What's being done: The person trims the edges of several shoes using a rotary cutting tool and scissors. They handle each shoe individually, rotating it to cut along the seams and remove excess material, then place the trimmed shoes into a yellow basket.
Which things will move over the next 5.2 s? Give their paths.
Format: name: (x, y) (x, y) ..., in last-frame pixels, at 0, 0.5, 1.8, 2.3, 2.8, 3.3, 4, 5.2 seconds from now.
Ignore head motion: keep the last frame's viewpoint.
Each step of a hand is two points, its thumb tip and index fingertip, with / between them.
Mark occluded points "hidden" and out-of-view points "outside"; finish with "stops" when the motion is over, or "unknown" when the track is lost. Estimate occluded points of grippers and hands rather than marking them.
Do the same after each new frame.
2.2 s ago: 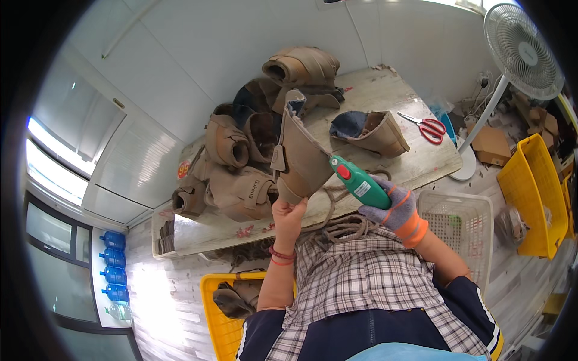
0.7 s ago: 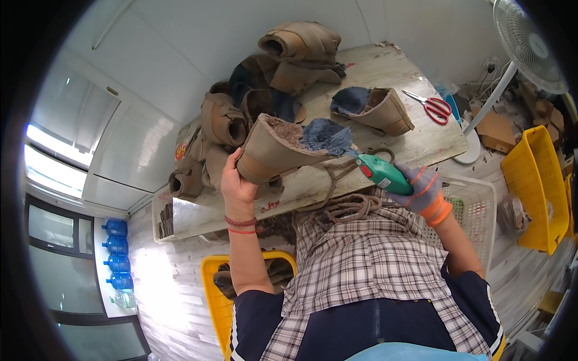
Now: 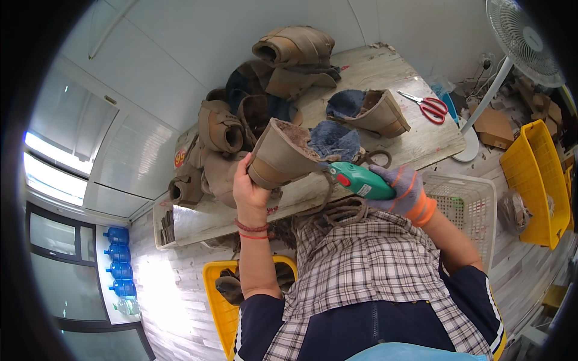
green electric cutter: (360, 180) (411, 165) (389, 174) (383, 175) (376, 168) (372, 157) (393, 148) (421, 153)
tan boot upper: (289, 154) (198, 124) (180, 177) stops
tan boot upper: (372, 112) (372, 112) (302, 144) (315, 148) (324, 128) (322, 125) (357, 131) (345, 106)
left hand: (246, 155)/(259, 145) (204, 154)/(198, 150) (266, 143)/(275, 137) (277, 145)/(287, 139) (294, 150)/(294, 134) (321, 169)/(318, 158) (339, 192)/(351, 181) (251, 128)/(244, 130)
right hand: (369, 205)/(373, 169) (405, 189)/(417, 163) (393, 193)/(405, 162) (391, 192)/(399, 162) (379, 192)/(390, 157) (373, 184)/(382, 153) (394, 170)/(397, 159) (421, 170)/(423, 169)

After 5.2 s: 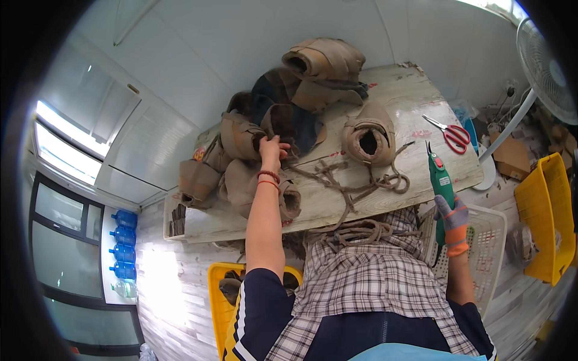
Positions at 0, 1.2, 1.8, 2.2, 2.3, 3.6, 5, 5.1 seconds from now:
green electric cutter: (441, 180) (443, 193) (413, 188) (405, 192) (401, 194) (393, 170) (432, 176) (431, 175)
tan boot upper: (291, 129) (314, 142) (297, 144) (316, 156) (319, 157) (322, 134) (288, 132) (288, 132)
tan boot upper: (313, 60) (313, 60) (313, 60) (313, 60) (313, 60) (313, 60) (333, 85) (331, 95)
left hand: (277, 135)/(270, 136) (292, 152)/(291, 154) (255, 143)/(267, 135) (274, 151)/(289, 145) (279, 151)/(293, 145) (335, 195)/(340, 177) (318, 81)/(321, 80) (318, 97)/(319, 90)
right hand: (439, 197)/(441, 197) (439, 213)/(442, 209) (415, 210)/(431, 179) (412, 211)/(423, 178) (408, 212)/(419, 181) (391, 200)/(400, 170) (427, 199)/(434, 187) (426, 198)/(435, 183)

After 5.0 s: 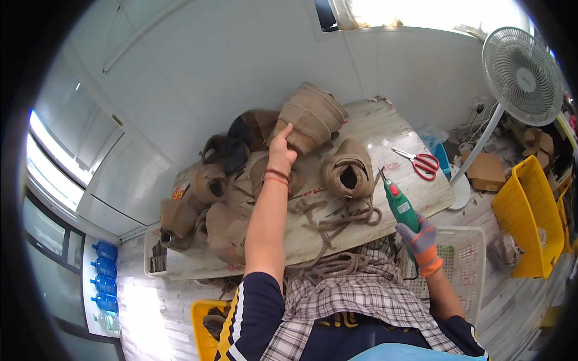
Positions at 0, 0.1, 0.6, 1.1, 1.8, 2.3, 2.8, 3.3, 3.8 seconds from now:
green electric cutter: (400, 206) (399, 205) (387, 192) (380, 197) (374, 215) (366, 223) (352, 228) (343, 235) (339, 224)
tan boot upper: (303, 127) (301, 137) (252, 189) (229, 196) (252, 193) (266, 194) (259, 202) (266, 196) (266, 185)
tan boot upper: (312, 114) (312, 124) (274, 169) (254, 176) (289, 159) (289, 159) hidden hidden hidden
tan boot upper: (319, 105) (319, 114) (290, 158) (272, 170) (298, 168) stops
tan boot upper: (326, 97) (327, 106) (304, 146) (288, 159) (307, 153) stops
left hand: (289, 123)/(292, 122) (289, 139)/(290, 133) (221, 187)/(229, 177) (214, 190)/(218, 182) (202, 199)/(208, 187) (221, 193)/(231, 182) (214, 207)/(223, 193) (222, 215)/(229, 196) (258, 228)/(252, 205)
right hand: (396, 227)/(403, 215) (396, 227)/(404, 211) (388, 214)/(401, 184) (384, 216)/(394, 188) (379, 232)/(390, 202) (376, 240)/(384, 207) (361, 246)/(370, 213) (352, 259)/(359, 221) (343, 255)/(351, 214)

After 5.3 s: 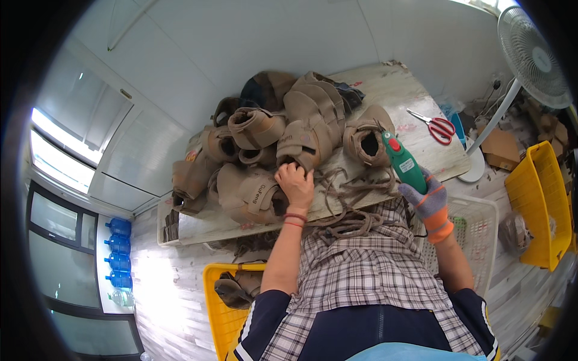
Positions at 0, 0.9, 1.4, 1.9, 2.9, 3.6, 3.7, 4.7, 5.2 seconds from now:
green electric cutter: (404, 163) (385, 160) (385, 172) (381, 173) (372, 166) (388, 145) (389, 143) (419, 156) (388, 171)
tan boot upper: (305, 143) (225, 114) (281, 130) (292, 134) (262, 118) (327, 136) (330, 137) (275, 96) (275, 96)
tan boot upper: (310, 110) (310, 110) (310, 110) (310, 110) (310, 110) hidden hidden (311, 129) (274, 147)
left hand: (312, 170)/(303, 171) (183, 131)/(191, 117) (229, 136)/(238, 124) (242, 139)/(252, 126) (287, 170)/(283, 161) (335, 197)/(340, 189) (335, 198)/(339, 190) (299, 136)/(295, 130) (225, 151)/(234, 140)
right hand: (401, 187)/(410, 167) (387, 186)/(401, 149) (393, 191)/(405, 157) (388, 193)/(400, 158) (369, 196)/(381, 160) (386, 175)/(393, 153) (388, 172)/(395, 151) (413, 179)/(422, 162) (393, 192)/(406, 157)

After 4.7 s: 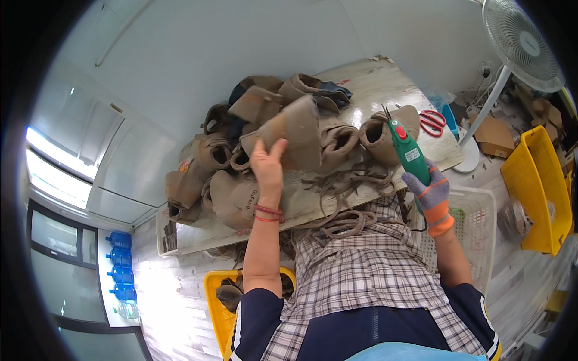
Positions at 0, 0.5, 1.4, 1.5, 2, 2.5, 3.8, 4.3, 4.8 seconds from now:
green electric cutter: (409, 153) (376, 170) (357, 182) (354, 180) (346, 163) (359, 147) (424, 153) (425, 154) (419, 157)
tan boot upper: (289, 135) (256, 156) (273, 158) (268, 156) (268, 139) (292, 136) (240, 140) (240, 142) (238, 146)
left hand: (284, 141)/(280, 135) (213, 161)/(221, 149) (241, 163)/(250, 145) (244, 167)/(248, 147) (288, 180)/(283, 161) (303, 195)/(309, 177) (233, 168)/(232, 163) (210, 141)/(209, 137) (230, 147)/(234, 132)
right hand: (403, 177)/(413, 158) (383, 191)/(394, 155) (363, 207)/(371, 168) (359, 208)/(367, 166) (349, 197)/(358, 154) (359, 179)/(370, 146) (422, 177)/(427, 164) (422, 180)/(427, 166) (419, 178)/(422, 169)

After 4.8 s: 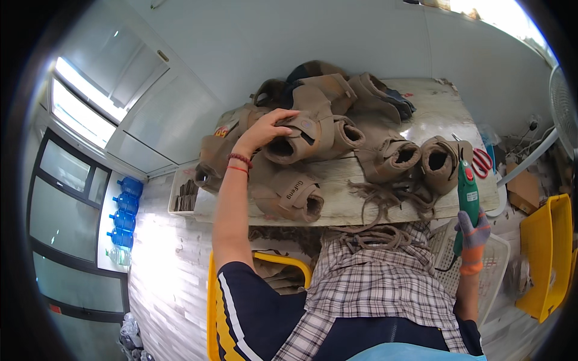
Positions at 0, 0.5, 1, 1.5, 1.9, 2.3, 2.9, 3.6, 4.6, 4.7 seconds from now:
green electric cutter: (468, 193) (449, 191) (462, 199) (463, 204) (455, 200) (440, 210) (434, 205) (431, 200) (450, 180) (450, 180)
tan boot upper: (388, 157) (388, 157) (394, 158) (394, 156) (373, 133) (371, 150) (378, 154) (383, 135) (384, 132) (387, 138)
left hand: (289, 127)/(297, 113) (285, 125)/(287, 122) (391, 138)/(388, 137) (404, 168)/(399, 164) (334, 123)/(338, 119) (334, 138)/(341, 137) (347, 143)/(351, 139) (367, 174)/(357, 148) (365, 192)/(370, 195) (367, 198)/(369, 201)
right hand: (462, 213)/(466, 205) (444, 217)/(455, 200) (453, 221)/(464, 206) (454, 225)/(464, 210) (445, 222)/(465, 198) (439, 227)/(460, 202) (434, 225)/(454, 198) (424, 231)/(443, 194) (442, 209)/(451, 185) (444, 209)/(451, 185)

